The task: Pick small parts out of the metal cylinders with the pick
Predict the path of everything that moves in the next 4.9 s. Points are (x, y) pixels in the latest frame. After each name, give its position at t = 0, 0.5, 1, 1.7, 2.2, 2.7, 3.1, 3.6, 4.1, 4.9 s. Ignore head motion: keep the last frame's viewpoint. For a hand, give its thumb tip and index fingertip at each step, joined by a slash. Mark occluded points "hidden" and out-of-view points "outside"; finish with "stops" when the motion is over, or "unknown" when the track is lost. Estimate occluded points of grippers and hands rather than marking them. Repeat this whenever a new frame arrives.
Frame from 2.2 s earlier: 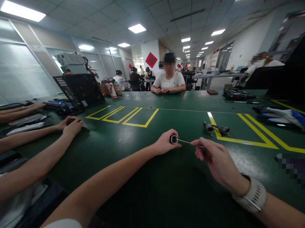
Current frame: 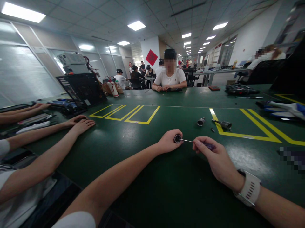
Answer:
left hand: (183, 143)/(181, 140) (181, 146)/(183, 143) (180, 139)/(179, 137) (180, 140)/(180, 139) (180, 140)/(180, 138) (181, 141)/(180, 140) (179, 141)/(180, 139) stops
right hand: (195, 142)/(193, 144) (191, 146)/(189, 151) (196, 140)/(192, 138) (195, 140)/(191, 139) (197, 139)/(193, 139) (195, 140)/(191, 139) (194, 139)/(191, 139) (192, 141)/(189, 139) (192, 142)/(188, 142) (190, 144)/(184, 141)

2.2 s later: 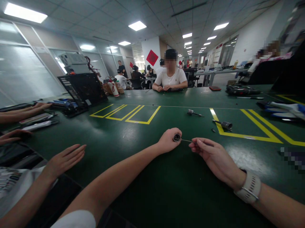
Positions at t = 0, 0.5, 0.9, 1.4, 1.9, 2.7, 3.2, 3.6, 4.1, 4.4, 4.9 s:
right hand: (197, 139)/(193, 140) (196, 140)/(191, 139) (195, 139)/(191, 139) (193, 141)/(189, 139) (192, 142)/(188, 142) (190, 144)/(185, 141) (191, 141)/(187, 142) (194, 139)/(189, 139) (193, 137)/(188, 136) (195, 137)/(190, 136) (192, 139)/(189, 138)

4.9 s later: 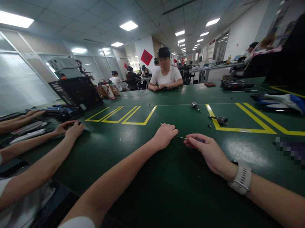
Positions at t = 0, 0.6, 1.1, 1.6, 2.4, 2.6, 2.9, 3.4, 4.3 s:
purple-handled pick: (193, 139) (193, 141) (197, 146) (191, 140) (191, 139) (191, 139) (192, 140) stops
left hand: (174, 134)/(175, 136) (170, 132)/(173, 133) (170, 133)/(171, 131) (173, 136)/(174, 135) (174, 137)/(175, 138) (174, 136)/(175, 138) (173, 135)/(175, 138) (176, 135)/(175, 137) (177, 141)/(178, 139)
right hand: (188, 137)/(185, 136) (188, 140)/(184, 138) (189, 143)/(189, 148) (188, 140)/(184, 139) (190, 136)/(186, 136) (189, 136)/(186, 137) (187, 138)/(184, 136) (188, 138)/(186, 140) (190, 140)/(187, 141)

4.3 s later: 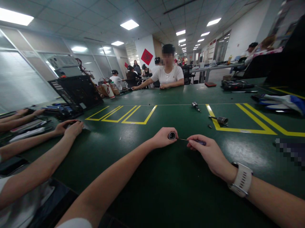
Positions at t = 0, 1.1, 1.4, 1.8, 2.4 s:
hollow metal cylinder: (172, 136) (171, 137) (167, 142) (167, 142) hidden
purple-handled pick: (193, 141) (200, 136) (198, 136) (185, 135) (164, 129)
left hand: (177, 141)/(177, 139) (180, 142)/(180, 137) (174, 129)/(178, 130) (167, 122)/(173, 121) (156, 119)/(159, 120)
right hand: (190, 140)/(187, 140) (193, 136)/(191, 132) (190, 140)/(189, 133) (175, 145)/(177, 133) (164, 143)/(161, 138)

